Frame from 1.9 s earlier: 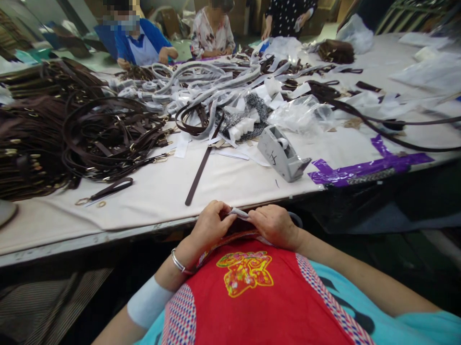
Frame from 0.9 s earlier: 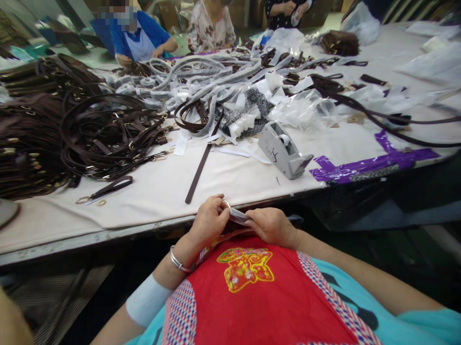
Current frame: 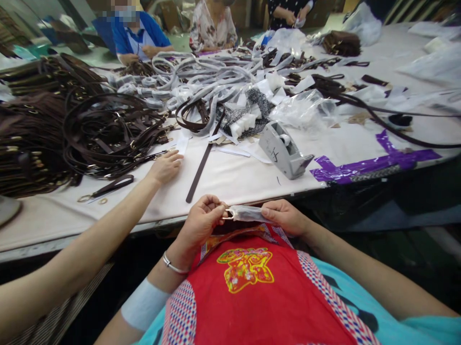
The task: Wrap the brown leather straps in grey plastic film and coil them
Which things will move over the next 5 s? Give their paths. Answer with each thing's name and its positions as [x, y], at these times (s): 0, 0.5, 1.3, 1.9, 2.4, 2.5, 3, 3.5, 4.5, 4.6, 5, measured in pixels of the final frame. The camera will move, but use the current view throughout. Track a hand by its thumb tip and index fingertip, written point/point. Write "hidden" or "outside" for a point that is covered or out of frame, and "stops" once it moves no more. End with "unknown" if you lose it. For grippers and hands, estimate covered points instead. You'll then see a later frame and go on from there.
brown leather strap in grey plastic film: [246, 214] [246, 209] [243, 219] [244, 223] [246, 213] [246, 212] [247, 212] [248, 209] [246, 208] [245, 209] [250, 218]
left hand: [227, 206]/[219, 205] [237, 211]/[232, 204] [231, 225]/[220, 227] [231, 219]/[235, 210] [234, 219]/[240, 215] [238, 224]/[242, 217] [239, 222]/[239, 212] [233, 215]/[234, 216] [226, 211]/[227, 213] [228, 213]/[226, 215] [245, 216]/[249, 231]
right hand: [261, 213]/[267, 225] [259, 209]/[260, 221] [255, 216]/[261, 227] [256, 219]/[266, 229] [259, 217]/[255, 220] [264, 209]/[255, 207] [264, 208]/[254, 204] stops

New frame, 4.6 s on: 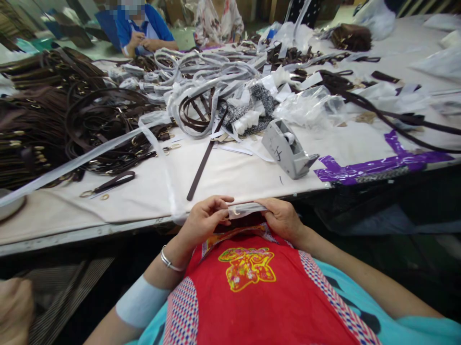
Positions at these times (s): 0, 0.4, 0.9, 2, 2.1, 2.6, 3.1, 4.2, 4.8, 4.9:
brown leather strap in grey plastic film: [246, 209] [251, 218] [252, 220] [249, 208] [252, 210] [225, 187] [240, 200] [190, 196] [233, 218] [221, 209]
left hand: [228, 212]/[226, 214] [246, 216]/[249, 231] [247, 235]/[246, 247] [240, 223]/[237, 228] [243, 229]/[237, 237] [206, 175]/[213, 184] [240, 209]/[238, 207] [153, 170]/[167, 169] [225, 232]/[229, 246] [206, 214]/[220, 233]
right hand: [264, 209]/[252, 204] [265, 208]/[254, 203] [267, 202]/[254, 195] [273, 202]/[270, 206] [268, 200]/[267, 200] [245, 223]/[238, 214] [274, 209]/[266, 220] [249, 239]/[253, 252] [253, 202]/[257, 209] [250, 203]/[252, 211]

